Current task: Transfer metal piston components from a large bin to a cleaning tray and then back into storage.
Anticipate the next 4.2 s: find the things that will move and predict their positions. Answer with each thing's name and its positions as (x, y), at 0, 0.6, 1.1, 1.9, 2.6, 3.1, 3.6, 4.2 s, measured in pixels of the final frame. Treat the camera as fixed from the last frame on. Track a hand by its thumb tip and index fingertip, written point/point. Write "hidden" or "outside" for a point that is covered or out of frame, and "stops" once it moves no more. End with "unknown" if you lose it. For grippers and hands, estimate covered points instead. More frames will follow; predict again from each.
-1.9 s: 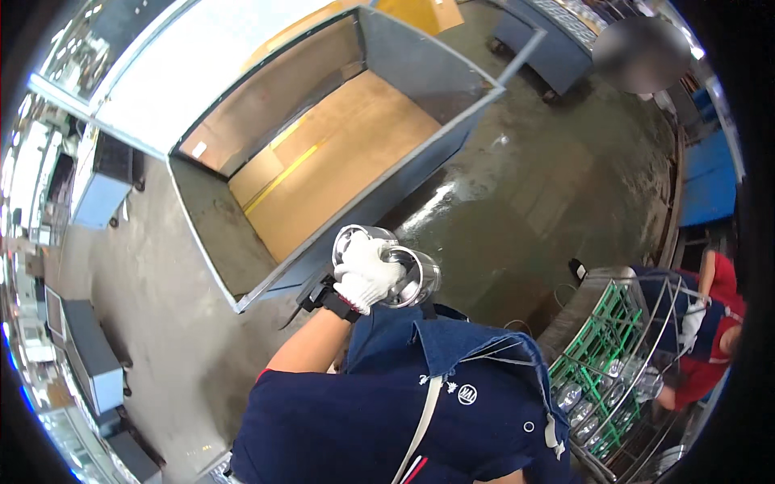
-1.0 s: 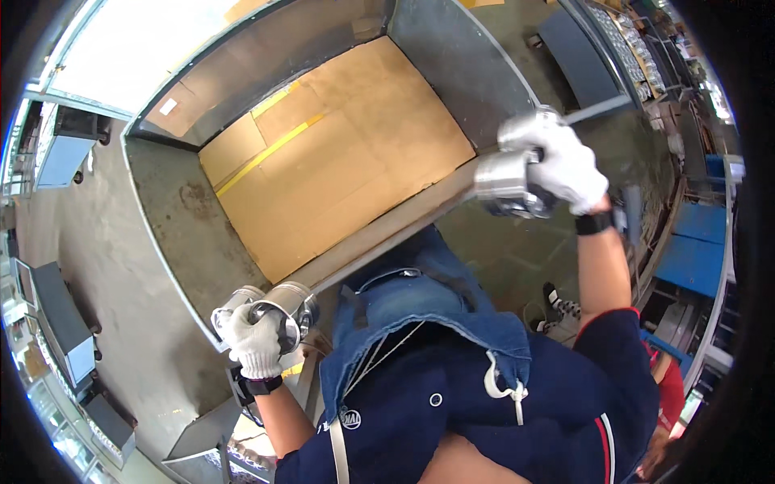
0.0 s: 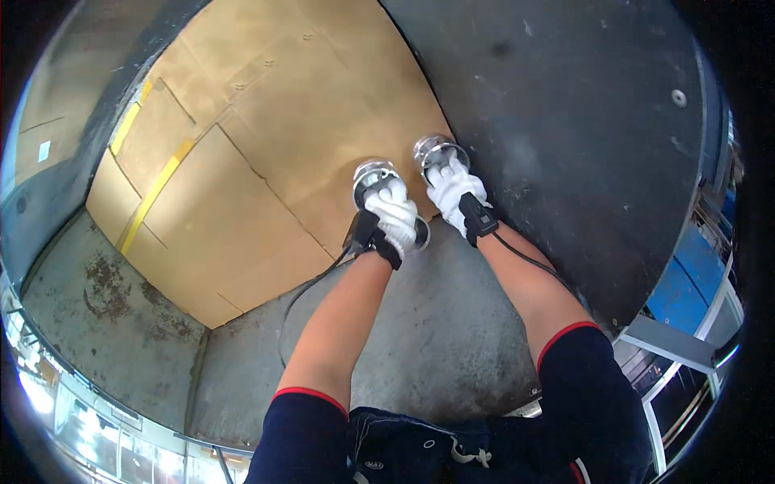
pair of metal pistons: (443, 167) (461, 194) (461, 194) hidden hidden hidden hidden hidden
left hand: (404, 203)/(401, 196) (360, 347)/(346, 306) (321, 480)/(286, 470) outside outside outside outside (450, 466)/(459, 460)
right hand: (443, 195)/(437, 184) (376, 284)/(375, 262) (403, 471)/(415, 455) (390, 471)/(393, 462) (441, 483)/(447, 483) outside/(429, 481) (429, 474)/(428, 470) outside

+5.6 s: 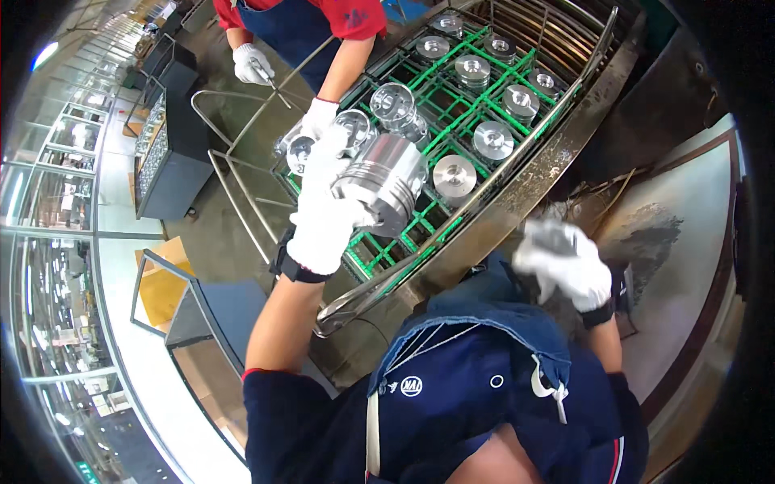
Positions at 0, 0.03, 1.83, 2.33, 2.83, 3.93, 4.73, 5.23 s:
metal air blow gun: (551, 237) (547, 225) (524, 280) (524, 221) (521, 219) (547, 219) (546, 244) (565, 249)
shiny metal piston: (381, 184) (377, 187) (344, 154) (382, 170) (413, 184) (380, 169) (377, 172) (397, 189)
left hand: (369, 199)/(343, 141) (366, 202)/(337, 140) (321, 147)/(375, 155) (360, 152)/(408, 168) (378, 171)/(412, 173) (342, 165)/(357, 157) (353, 180)/(362, 177) (377, 235)/(349, 120)
right hand: (518, 271)/(521, 254) (515, 252)/(519, 236) (499, 306)/(491, 277) (497, 242)/(491, 218) (500, 244)/(489, 230) (508, 237)/(516, 215) (516, 265)/(517, 241) (544, 250)/(543, 250)

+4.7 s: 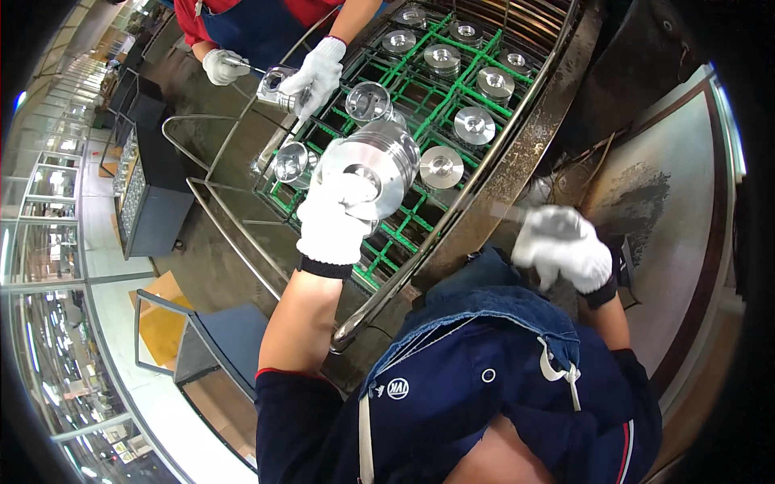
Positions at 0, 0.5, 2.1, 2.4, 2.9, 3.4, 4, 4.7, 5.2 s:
metal air blow gun: (551, 221) (569, 224) (476, 181) (366, 139) (329, 163) (441, 90) (563, 54) (548, 72) (548, 72)
shiny metal piston: (371, 171) (398, 184) (395, 164) (395, 164) (395, 164) (395, 164) (395, 164) (395, 164) (409, 165)
shiny metal piston: (294, 163) (294, 163) (294, 163) (294, 163) (294, 163) (294, 163) (292, 164) (306, 189) (321, 201)
shiny metal piston: (345, 217) (345, 217) (345, 217) (345, 217) (345, 217) (345, 217) (345, 217) (351, 213) (361, 220)
left hand: (347, 181)/(356, 178) (388, 234)/(338, 119) (279, 207)/(259, 186) (329, 290)/(293, 268) (334, 282)/(304, 262) (286, 260)/(229, 244) (341, 171)/(315, 149) (349, 218)/(334, 207) (347, 210)/(345, 211)
right hand: (524, 246)/(521, 223) (551, 227)/(549, 227) (468, 187)/(462, 170) (365, 168)/(379, 151) (329, 171)/(342, 163) (440, 117)/(434, 107) (536, 57)/(534, 46) (414, 133)/(384, 114) (406, 159)/(399, 151)

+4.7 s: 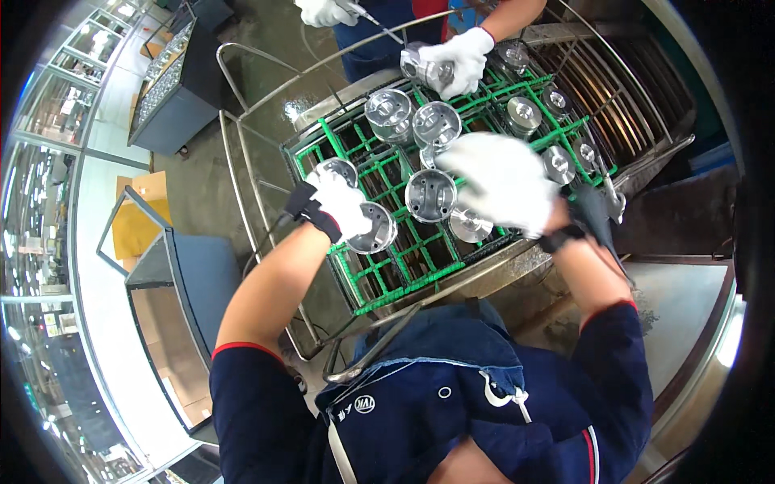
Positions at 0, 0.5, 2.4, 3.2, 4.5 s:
shiny metal piston: (431, 196) (443, 205) (172, 347) (210, 376) (256, 411)
shiny metal piston: (335, 178) (343, 195) (236, 451) (252, 412) (264, 410)
shiny metal piston: (371, 227) (375, 234) (242, 447) (256, 409) (257, 413)
shiny metal piston: (436, 126) (437, 135) (148, 312) (200, 366) (249, 411)
left hand: (365, 227)/(354, 207) (364, 215)/(361, 215) (243, 445)/(235, 441) (255, 405)/(259, 404) (244, 393)/(246, 393)
right hand: (467, 190)/(451, 159) (442, 198)/(439, 186) (167, 343)/(154, 329) (208, 370)/(207, 369) (249, 375)/(248, 372)

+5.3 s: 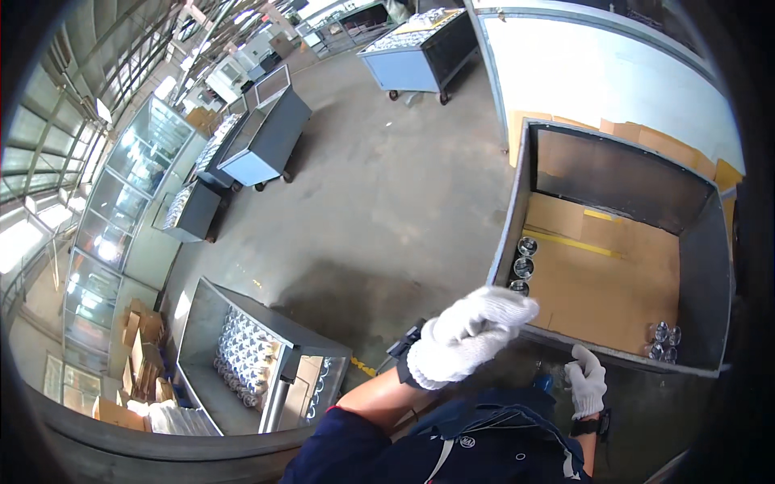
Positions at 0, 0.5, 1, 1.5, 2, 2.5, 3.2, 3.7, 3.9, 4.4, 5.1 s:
right hand: (574, 365)/(578, 349) (574, 465)/(589, 450) outside outside unknown

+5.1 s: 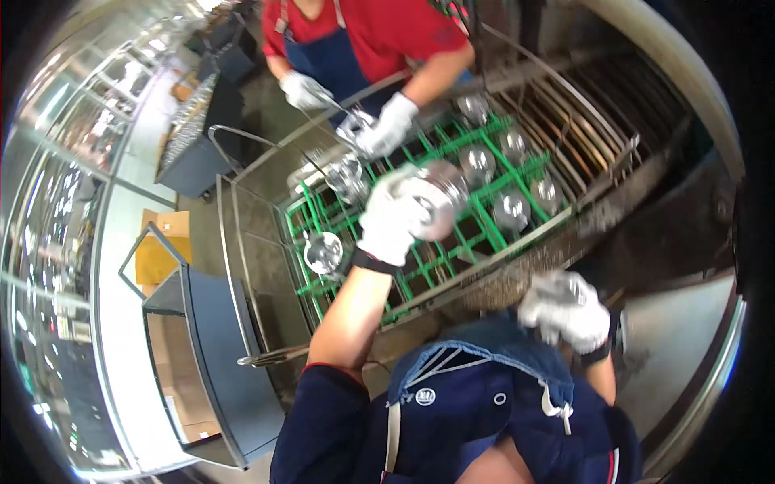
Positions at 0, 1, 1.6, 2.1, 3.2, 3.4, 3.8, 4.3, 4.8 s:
metal air blow gun: (557, 290) (573, 274) (556, 308) (539, 309) (559, 268) (552, 261) (532, 300) (532, 289) (540, 292)
shiny metal piston: (432, 200) (455, 224) (440, 213) (405, 198) (439, 198) (440, 198) (424, 193) (427, 211) (434, 210)
left hand: (420, 186)/(433, 172) (436, 236)/(426, 168) (417, 206)/(419, 168) (387, 183)/(419, 190) (419, 195)/(441, 193) (416, 197)/(441, 196) (406, 199)/(404, 181) (420, 204)/(407, 183) (399, 183)/(413, 177)
right hand: (530, 316)/(528, 304) (552, 299)/(551, 285) (533, 338)/(529, 311) (514, 335)/(508, 313) (529, 283)/(535, 279) (522, 279)/(524, 277) (510, 323)/(514, 319) (506, 308)/(507, 301) (515, 312)/(515, 303)

